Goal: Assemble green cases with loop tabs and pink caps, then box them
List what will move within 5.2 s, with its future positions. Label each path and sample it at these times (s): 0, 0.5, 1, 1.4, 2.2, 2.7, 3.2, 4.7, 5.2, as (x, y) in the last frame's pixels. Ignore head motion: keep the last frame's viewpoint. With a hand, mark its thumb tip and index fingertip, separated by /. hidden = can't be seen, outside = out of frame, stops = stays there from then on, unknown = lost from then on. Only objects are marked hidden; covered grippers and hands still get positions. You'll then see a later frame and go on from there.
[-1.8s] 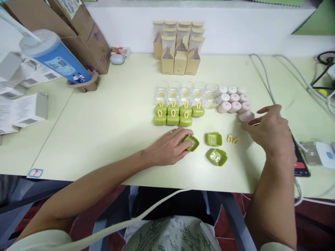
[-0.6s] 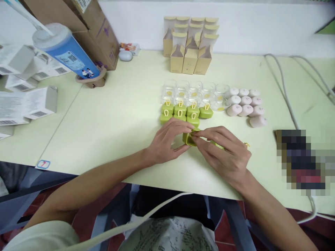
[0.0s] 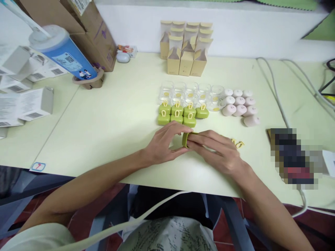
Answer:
green case: (187, 139) (193, 140) (197, 145) (195, 133) (212, 124) (204, 122) stops
green case: (217, 142) (217, 142) (217, 142) (217, 142) (217, 142) (217, 142) (217, 142) (180, 130) (182, 137)
yellow loop tab: hidden hidden hidden (202, 131) (216, 124) (206, 118) stops
yellow loop tab: (240, 144) (240, 144) (240, 144) (240, 144) (240, 144) (240, 144) (240, 144) (183, 128) (185, 129)
left hand: (193, 147)/(192, 131) (192, 148)/(197, 138) (192, 158)/(186, 160) (191, 143)/(196, 121) (160, 105)/(158, 98) (156, 110)/(157, 106) (177, 134)/(184, 137) (190, 141)/(186, 121) (191, 149)/(194, 129)
right hand: (194, 146)/(188, 145) (189, 146)/(192, 130) (188, 148)/(183, 139) (199, 136)/(196, 129) (209, 131)/(210, 118) (211, 126)/(209, 117) (235, 143)/(235, 134) (191, 133)/(183, 134) (188, 143)/(181, 146)

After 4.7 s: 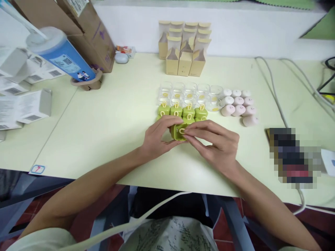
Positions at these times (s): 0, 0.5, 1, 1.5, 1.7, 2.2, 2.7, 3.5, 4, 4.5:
green case: (179, 132) (181, 139) (182, 133) (184, 142) (185, 143) (186, 140) (195, 143) (233, 159) (191, 150) (185, 141)
yellow loop tab: (182, 130) (184, 131) (185, 132) hidden hidden hidden hidden (218, 152) (185, 141) (180, 132)
left hand: (189, 143)/(185, 124) (191, 151)/(192, 132) (193, 145)/(189, 125) (195, 150)/(193, 134) (195, 151)/(194, 135) (195, 144)/(200, 130) (191, 153)/(196, 150) (157, 115)/(156, 114) (182, 138)/(182, 143) (172, 130)/(182, 131)
right hand: (190, 135)/(182, 136) (188, 145)/(180, 148) (191, 135)/(195, 120) (182, 138)/(182, 132) (181, 140)/(175, 130) (181, 140)/(178, 130) (194, 141)/(182, 136) (218, 151)/(215, 146) (187, 150)/(184, 142) (183, 153)/(181, 138)

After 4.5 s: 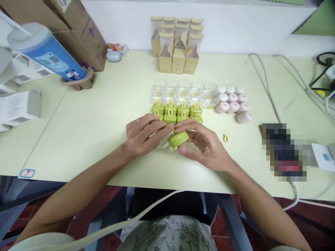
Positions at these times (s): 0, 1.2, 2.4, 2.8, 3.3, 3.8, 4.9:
green case: (178, 139) (208, 110) stops
green case: (213, 161) (213, 161) (179, 133) (179, 138) (183, 147) (183, 141) (183, 128)
yellow loop tab: (173, 130) (210, 105) stops
yellow loop tab: (226, 138) hidden (180, 131) (186, 135) (193, 141) (193, 134) (191, 130)
left hand: (165, 129)/(175, 129) (152, 102)/(149, 101) (183, 138)/(185, 123) (186, 143)/(189, 130) (184, 149)/(188, 148) (181, 138)/(192, 131) (181, 135)/(186, 119)
right hand: (175, 151)/(173, 136) (217, 115)/(215, 109) (183, 135)/(180, 134) (184, 135)/(179, 142) (181, 137)/(184, 130) (179, 138)/(183, 133) (193, 126)/(194, 137)

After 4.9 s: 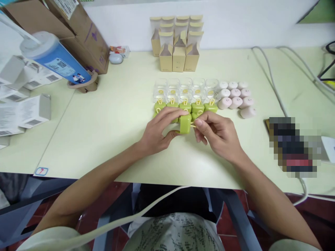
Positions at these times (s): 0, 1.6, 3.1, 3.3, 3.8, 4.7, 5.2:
green case: (197, 116) (197, 116) (197, 116) (197, 116) (197, 116) (204, 144) (204, 150)
green case: (210, 107) (210, 107) (210, 107) (210, 107) (210, 107) (217, 132) (217, 138)
green case: (185, 124) (211, 118) (211, 113) (211, 112) (211, 118) (218, 143) (218, 149)
green case: (160, 106) (160, 106) (160, 106) (160, 106) (160, 106) (161, 131) (159, 136)
green case: (173, 105) (173, 105) (173, 105) (173, 105) (173, 105) (174, 130) (173, 136)
green case: (185, 107) (185, 107) (185, 107) (185, 107) (185, 107) (189, 131) (187, 138)
green case: (197, 107) (197, 107) (197, 107) (197, 107) (197, 107) (203, 132) (202, 138)
green case: (159, 114) (159, 114) (159, 114) (159, 114) (160, 117) (160, 141) (159, 147)
green case: (172, 115) (172, 115) (172, 115) (172, 115) (172, 115) (174, 142) (173, 149)
green case: (185, 117) (185, 117) (185, 117) (185, 117) (185, 117) (189, 143) (188, 150)
yellow loop tab: (200, 113) (200, 113) (200, 113) (200, 113) (200, 113) (206, 141) (206, 146)
yellow loop tab: (212, 102) (212, 102) (212, 102) (212, 102) (212, 102) (219, 126) (219, 132)
yellow loop tab: (193, 125) hidden (212, 109) (213, 108) hidden hidden hidden
left hand: (183, 131)/(188, 115) (148, 93)/(146, 95) (150, 102)/(150, 102) (150, 103)/(151, 102) (159, 108)/(154, 105) (165, 148)/(165, 129) (164, 154)/(163, 134)
right hand: (195, 121)/(197, 133) (220, 108)/(213, 109) (225, 103)/(222, 102) (215, 107)/(216, 107) (206, 113)/(209, 101) (207, 150)/(209, 132) (207, 156)/(209, 138)

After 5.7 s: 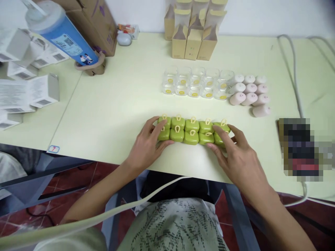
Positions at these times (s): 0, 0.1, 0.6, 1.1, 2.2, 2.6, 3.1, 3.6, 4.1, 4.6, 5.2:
green case: (164, 122) (167, 121) (165, 121) (163, 101) (185, 109) (186, 113) (199, 105) (195, 110) (196, 108) (229, 85) (192, 106)
pink cap: (261, 111) (261, 111) hidden hidden (196, 112) (195, 115) (190, 109) (189, 114) (189, 113) (215, 87) hidden
left hand: (173, 140)/(169, 121) (175, 141)/(169, 117) (160, 124)/(175, 114) (170, 115)/(169, 94) (196, 127)/(191, 99) (197, 130)/(191, 104) (199, 126)/(200, 96) (198, 120)/(197, 104) (197, 122)/(200, 102) (189, 109)/(193, 101) (196, 120)/(200, 94)

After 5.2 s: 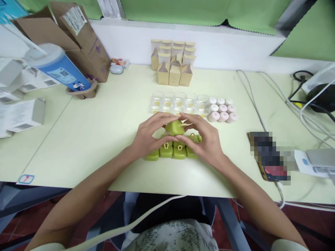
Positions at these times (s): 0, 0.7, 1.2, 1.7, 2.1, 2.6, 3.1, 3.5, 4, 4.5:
green case: (175, 128) (155, 119) (156, 116) stops
green case: (152, 154) (152, 154) (152, 154) (152, 154) (152, 154) (150, 149) (177, 118) (178, 129) (178, 133) (178, 132)
pink cap: (214, 116) (214, 116) (214, 116) (214, 116) (214, 116) (216, 117) (201, 121) (191, 130) (187, 132) (185, 129)
left hand: (180, 139)/(180, 118) (158, 124)/(155, 116) (156, 121)/(153, 118) (157, 121)/(153, 113) (156, 128)/(154, 124) (154, 159)/(158, 133) (179, 130)/(180, 109) (181, 144)/(183, 120) (183, 150)/(185, 125) (186, 150)/(181, 127)
right hand: (179, 135)/(179, 114) (228, 115)/(221, 114) (222, 118)/(214, 118) (226, 117)/(218, 116) (238, 115)/(232, 110) (216, 117)/(218, 115) (197, 131)/(204, 115) (190, 138)/(189, 127) (190, 138)/(187, 129) (189, 140)/(187, 123)

